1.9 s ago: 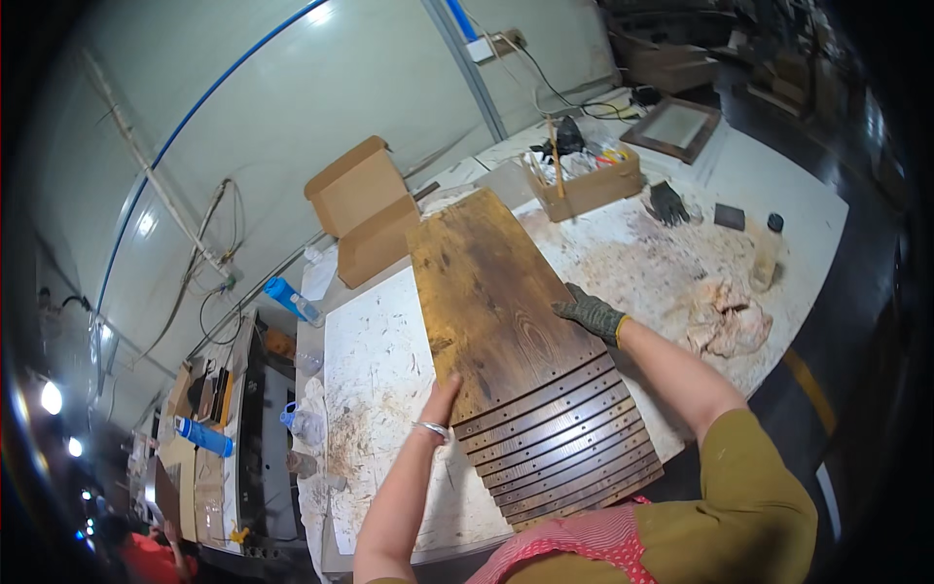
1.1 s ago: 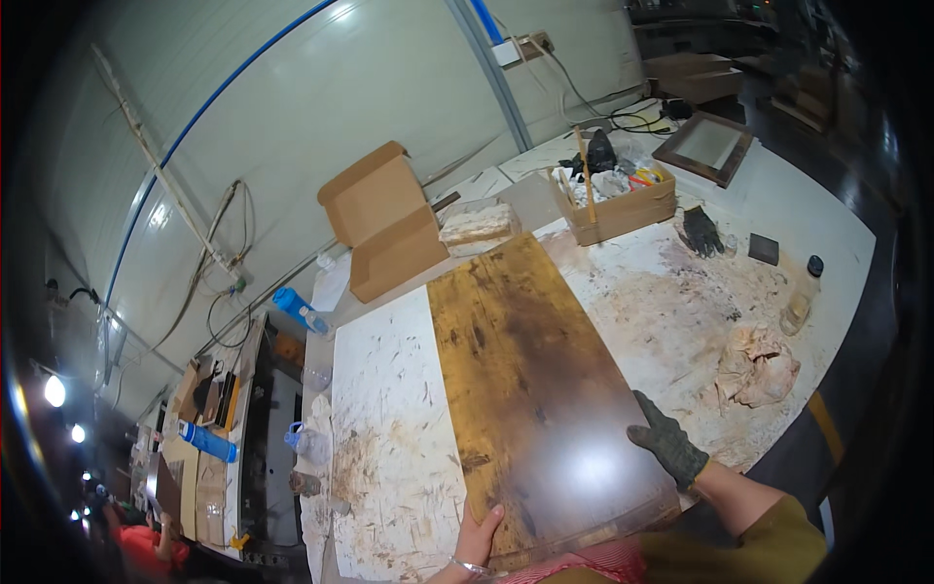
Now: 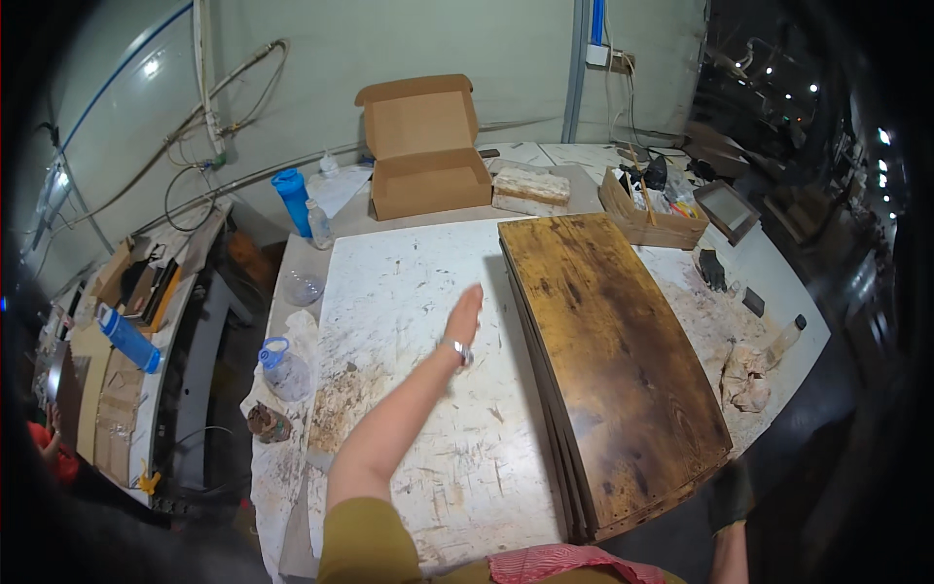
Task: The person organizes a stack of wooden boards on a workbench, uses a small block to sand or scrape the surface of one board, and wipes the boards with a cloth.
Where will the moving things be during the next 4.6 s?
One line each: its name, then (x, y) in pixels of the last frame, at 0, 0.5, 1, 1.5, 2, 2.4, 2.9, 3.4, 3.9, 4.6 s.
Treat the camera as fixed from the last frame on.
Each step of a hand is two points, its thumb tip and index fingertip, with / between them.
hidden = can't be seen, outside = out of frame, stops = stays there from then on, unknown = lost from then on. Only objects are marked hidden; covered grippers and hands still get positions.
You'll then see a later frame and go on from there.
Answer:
stack of wooden boards: (613, 365) (609, 352) (610, 355) (613, 371) (612, 370) (616, 392) (590, 403) (593, 392) (579, 402) (569, 403)
left hand: (477, 288)/(479, 288) (514, 221)/(514, 224) (520, 225)/(525, 243) (507, 252)/(512, 270) (510, 263)/(516, 268) (479, 264)/(488, 274) (422, 295)/(429, 301) (379, 457)/(386, 447) (334, 456)/(371, 454) (373, 410)/(404, 418)
right hand: (738, 463)/(727, 456) (701, 483)/(695, 476) (699, 491)/(697, 483) (689, 503)/(684, 498) (686, 510)/(680, 499) (685, 510)/(670, 501) (703, 447)/(676, 453) (698, 333)/(678, 351) (695, 327)/(676, 342) (706, 332)/(690, 340)

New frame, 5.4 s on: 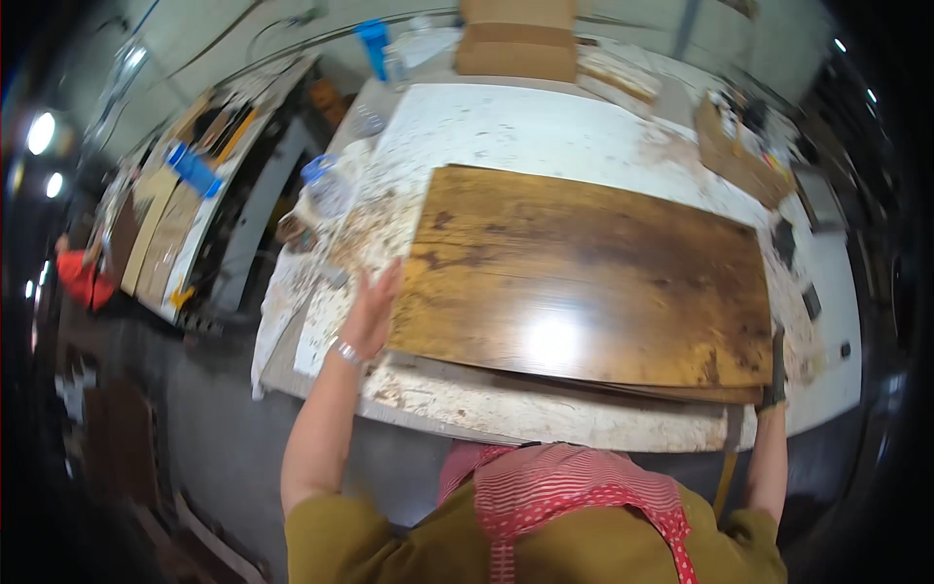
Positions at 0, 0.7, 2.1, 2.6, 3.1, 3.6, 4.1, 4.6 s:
stack of wooden boards: (584, 280) (631, 304) (593, 309) (578, 299) (589, 310) (601, 306) (612, 308) (613, 306)
left hand: (369, 269)/(411, 271) (363, 255)/(385, 248) (363, 323)/(376, 315) (408, 377)/(405, 367) (405, 381)/(398, 361) (395, 361)/(388, 344) (387, 343)/(380, 321) (371, 320)/(364, 309)
right hand: (767, 333)/(757, 323) (757, 346)/(754, 328) (730, 404)/(727, 394) (710, 420)/(722, 408) (706, 414)/(707, 401) (698, 408)/(722, 392) (718, 394)/(734, 378) (724, 376)/(735, 363)

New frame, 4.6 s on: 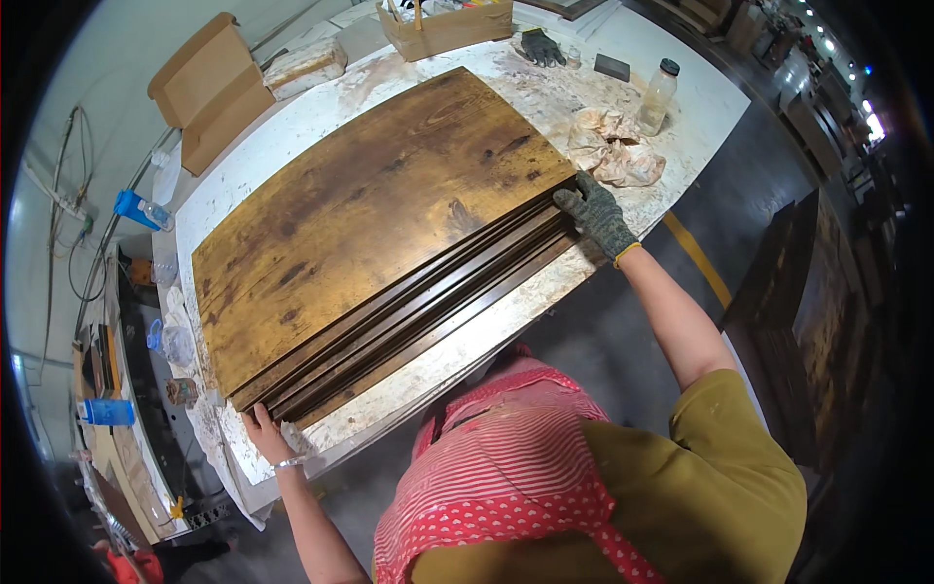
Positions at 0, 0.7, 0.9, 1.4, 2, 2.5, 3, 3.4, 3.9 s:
stack of wooden boards: (387, 241) (369, 239) (370, 242) (377, 243) (384, 237) (377, 242) (363, 242) (362, 239) (373, 237)
left hand: (255, 405)/(251, 400) (294, 408)/(286, 400) (299, 406)/(288, 398) (287, 405)/(281, 397) (280, 400)/(267, 392) (262, 388)/(252, 385) (267, 384)/(257, 373) (262, 376)/(255, 374) (248, 384)/(247, 377)
right hand: (555, 199)/(567, 178) (571, 214)/(573, 202) (572, 213)/(579, 198) (561, 208)/(561, 195) (556, 204)/(566, 188) (542, 189)/(550, 180) (563, 189)/(567, 171) (563, 185)/(570, 167) (548, 197)/(554, 176)

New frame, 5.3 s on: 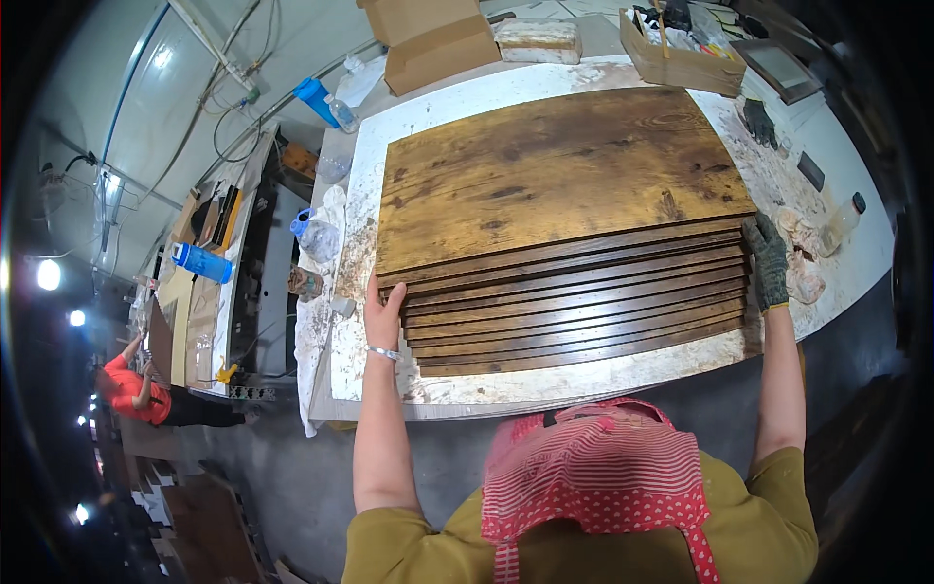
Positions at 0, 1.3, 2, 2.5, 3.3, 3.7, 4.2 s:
left hand: (398, 283)/(379, 263) (394, 275)/(391, 266) (386, 293)/(394, 288) (377, 300)/(372, 297) stops
right hand: (747, 222)/(747, 211) (753, 225)/(754, 211) (747, 254)/(756, 234) (732, 252)/(743, 227) (733, 247)/(739, 236) (738, 264)/(739, 245) (738, 274)/(744, 257)

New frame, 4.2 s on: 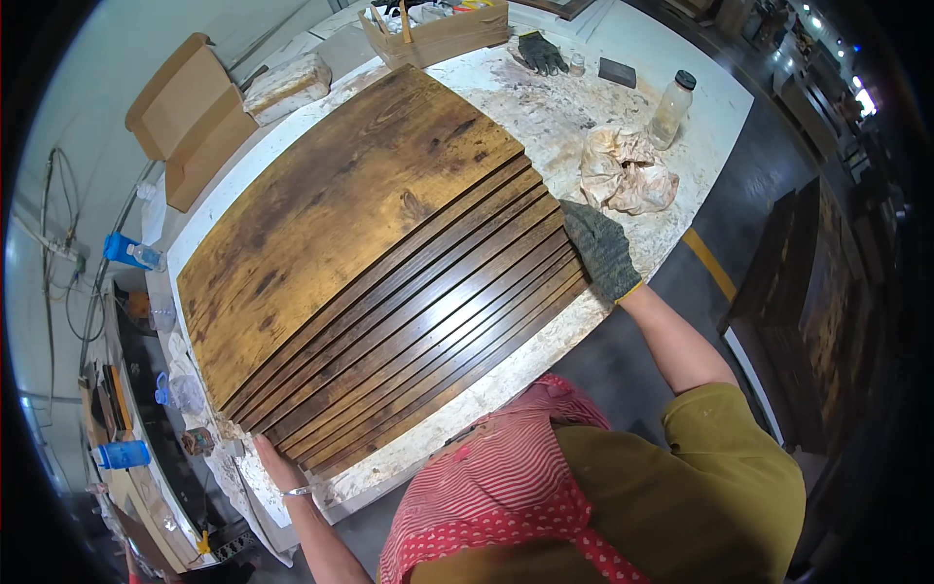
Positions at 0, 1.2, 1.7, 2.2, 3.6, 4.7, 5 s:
left hand: (255, 438)/(257, 429) (291, 450)/(286, 438) (290, 454)/(290, 443) (321, 464)/(303, 452) (258, 443)/(254, 431) (247, 431)/(252, 425) (245, 423)/(247, 418)
right hand: (566, 231)/(565, 209) (571, 239)/(569, 223) (567, 238)/(569, 225) (590, 250)/(590, 221) (580, 175)/(570, 167) (544, 188)/(530, 163) (550, 187)/(538, 162)

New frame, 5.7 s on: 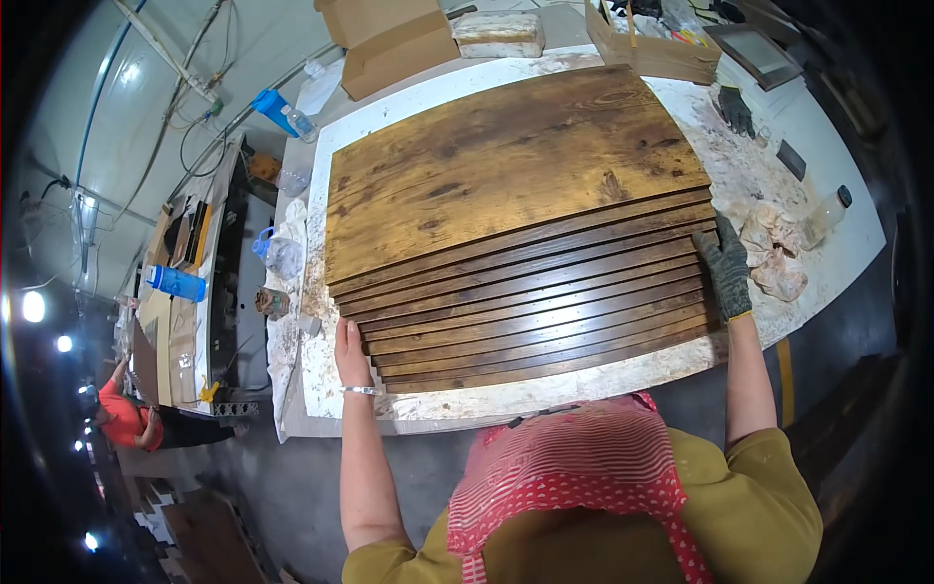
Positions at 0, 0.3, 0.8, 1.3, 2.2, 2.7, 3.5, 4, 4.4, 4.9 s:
stack of wooden boards: (525, 226) (518, 227) (513, 233) (504, 234) (485, 215) stops
small flat scraper: (311, 324) (311, 324) (311, 324) (311, 324) (314, 322) (316, 322) (279, 282) (283, 284) (281, 298) (281, 303)
left hand: (347, 323)/(343, 315) (355, 327)/(344, 316) (328, 278)/(329, 268) (337, 290)/(341, 282) (298, 321)/(294, 308) (260, 291)/(260, 283) (244, 287)/(248, 288) (245, 292)/(250, 293) (245, 313)/(248, 313) (259, 317)/(261, 319)
right hand: (703, 230)/(709, 213) (698, 238)/(710, 219) (723, 173)/(726, 149) (700, 182)/(699, 156) (464, 326)/(454, 303) (312, 335)/(313, 311) (277, 285)/(267, 269) (283, 289)/(271, 276) (272, 294)/(275, 304) (274, 296)/(273, 306)

